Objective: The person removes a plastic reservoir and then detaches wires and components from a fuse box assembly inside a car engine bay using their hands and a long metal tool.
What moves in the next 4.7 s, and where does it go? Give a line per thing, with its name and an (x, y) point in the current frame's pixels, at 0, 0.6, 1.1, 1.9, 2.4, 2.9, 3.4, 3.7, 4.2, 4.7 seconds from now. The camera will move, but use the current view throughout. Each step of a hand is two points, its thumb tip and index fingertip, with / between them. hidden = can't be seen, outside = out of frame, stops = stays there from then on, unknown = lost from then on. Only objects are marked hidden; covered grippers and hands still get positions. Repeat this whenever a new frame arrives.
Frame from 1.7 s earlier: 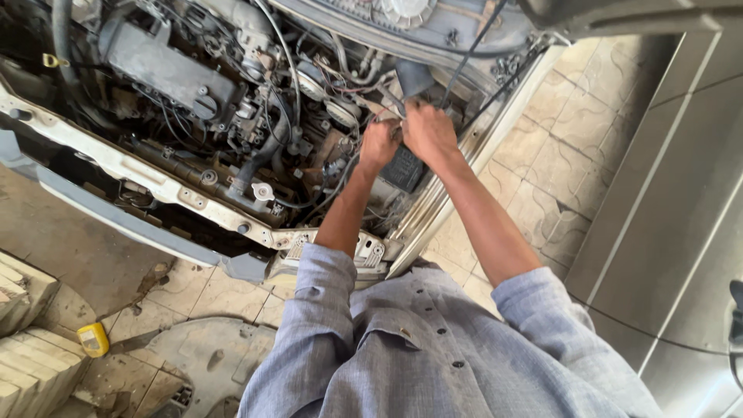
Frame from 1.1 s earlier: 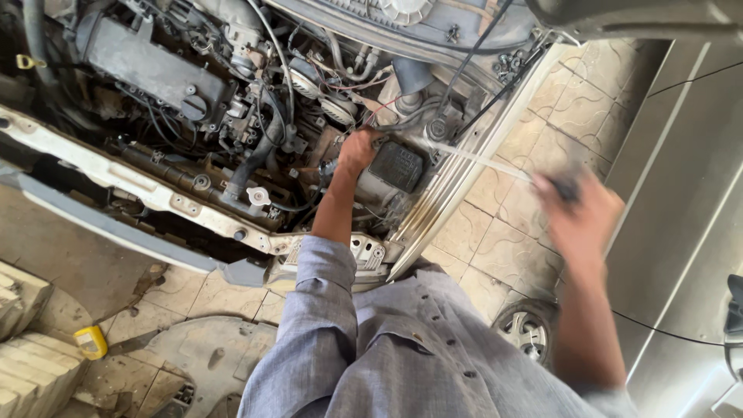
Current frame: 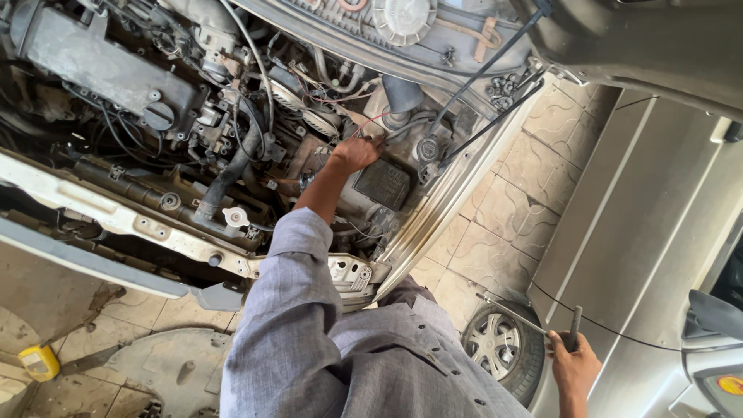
long metal T-handle socket wrench: (534, 326) (524, 320) (520, 320) (516, 317) (510, 323) (513, 333) (523, 293) (449, 218) (360, 172) (360, 178)
left hand: (369, 153)/(379, 146) (375, 141)/(376, 130) (357, 45)/(356, 37) (339, 76)/(331, 69) (390, 219)/(417, 175) (384, 207)/(415, 171) (411, 188)/(402, 160) (418, 216)/(427, 202) (394, 183)/(392, 184) (394, 186)/(391, 189)
right hand: (553, 333)/(558, 337) (543, 328)/(548, 330) (537, 326)/(542, 330) (531, 321)/(539, 323) (522, 325)/(528, 327) (526, 334)/(534, 337) (534, 295)/(548, 273) (467, 218)/(458, 188) (320, 161)/(309, 156) (323, 167)/(315, 169)

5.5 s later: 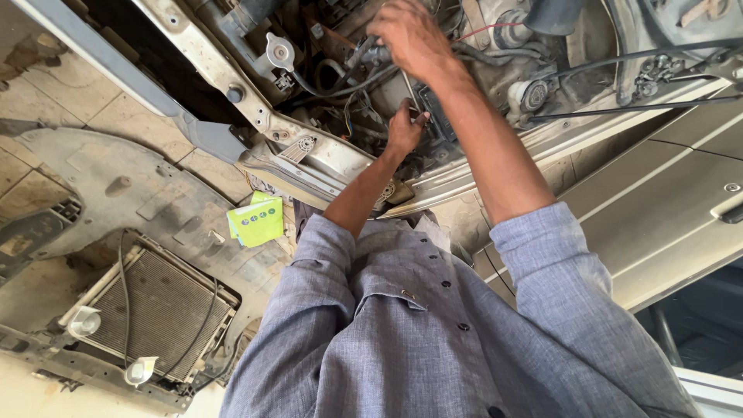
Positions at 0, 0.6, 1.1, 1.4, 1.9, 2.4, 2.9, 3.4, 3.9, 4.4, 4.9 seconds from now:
long metal T-handle socket wrench: (409, 84) (421, 72) (415, 78) (413, 89) (403, 68) (410, 65) (412, 79) (413, 81) (413, 92) (412, 70) (397, 71)
left hand: (430, 112)/(418, 112) (434, 113)/(422, 101) (397, 102)/(397, 84) (332, 20)/(329, 10) outside (389, 20)/(373, 12) (383, 29)/(381, 27) (386, 44)/(397, 2) (378, 38)/(369, 3) (385, 2)/outside (410, 20)/(367, 32)
right hand: (385, 38)/(373, 34) (408, 26)/(394, 13) (369, 28)/(387, 13) (354, 41)/(381, 13) (376, 41)/(366, 31) outside (397, 46)/(392, 7) (396, 47)/(391, 45) (387, 56)/(387, 52) (404, 54)/(405, 47) (394, 59)/(390, 61)

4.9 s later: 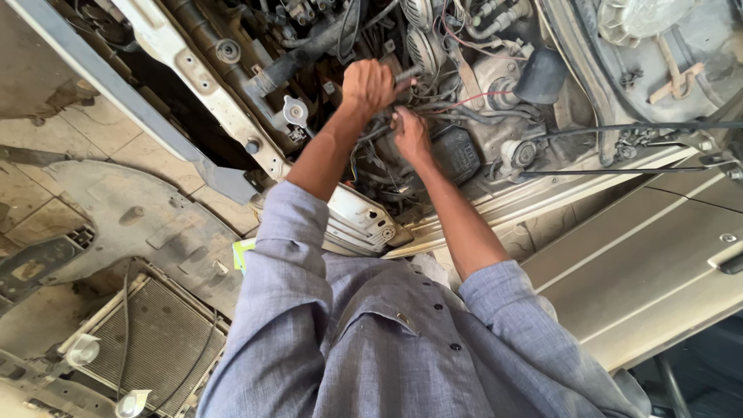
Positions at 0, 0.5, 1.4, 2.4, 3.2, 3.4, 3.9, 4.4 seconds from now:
left hand: (412, 81)/(373, 89) (378, 76)/(405, 56) (386, 74)/(402, 45) (375, 98)/(378, 76) (366, 89)/(386, 77) (378, 90)/(375, 79) (377, 91)/(382, 81) (368, 86)/(385, 75)
right hand: (397, 112)/(394, 113) (400, 115)/(397, 114) (411, 105)/(405, 116) (394, 115)/(391, 124) (394, 117)/(391, 122) stops

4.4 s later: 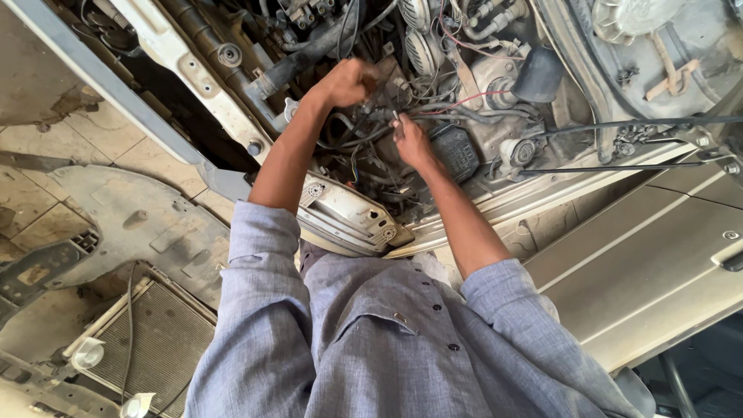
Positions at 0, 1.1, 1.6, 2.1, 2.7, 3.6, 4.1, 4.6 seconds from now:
left hand: (366, 89)/(382, 77) (380, 92)/(367, 67) (385, 73)/(390, 77) (375, 76)/(367, 66) (368, 87)/(387, 76) (366, 70)/(359, 67) (366, 93)/(377, 78) (376, 80)/(388, 74)

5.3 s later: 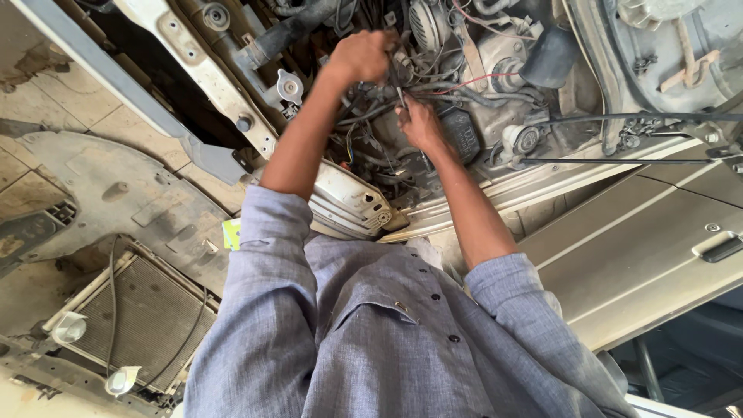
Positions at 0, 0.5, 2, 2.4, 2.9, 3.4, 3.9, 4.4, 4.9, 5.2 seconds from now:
long metal T-handle socket wrench: (404, 104) (401, 105) (397, 105) (403, 104) (401, 109) (399, 105) (390, 101) (388, 99) stops
left hand: (383, 63)/(392, 48) (391, 58)/(383, 46) (382, 55)/(383, 38) (380, 67)/(384, 51) (385, 62)/(393, 55) (398, 70)/(389, 57) (390, 59)/(377, 56) (388, 51)/(378, 50) (389, 46)/(383, 43) (385, 44)/(377, 39)
right hand: (399, 108)/(402, 109) (401, 110)/(398, 111) (396, 115)/(397, 115) (397, 109)/(398, 112) (396, 113)/(398, 114) (393, 122)/(398, 114) (413, 133)/(414, 109) (410, 149)/(410, 119) (403, 171)/(405, 172) (403, 165)/(403, 167)

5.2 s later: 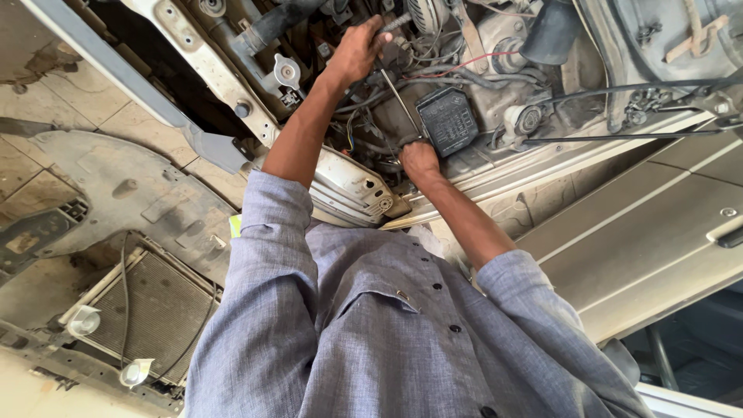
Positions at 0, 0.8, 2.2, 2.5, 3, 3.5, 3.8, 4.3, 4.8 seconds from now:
long metal T-handle socket wrench: (391, 85) (361, 65) (294, 192) (298, 198) (295, 203) (297, 206) (299, 205) stops
black plastic fuse box: (447, 121) (447, 121) (447, 121) (447, 121) (451, 127) (448, 127) (425, 126) (427, 122) (434, 131)
left hand: (388, 34)/(380, 29) outside (218, 167)/(228, 177) (220, 181)/(231, 190) (224, 182)/(234, 191) (229, 183)/(239, 195) (230, 182)/(239, 192) (226, 179)/(234, 192) (233, 176)/(240, 188)
right hand: (409, 158)/(410, 159) (407, 148)/(405, 144) (590, 30)/(606, 24) (474, 94)/(501, 64) (435, 149)/(474, 93) (427, 152)/(461, 97) (415, 149)/(427, 98) (413, 147)/(437, 93) (416, 157)/(449, 109)

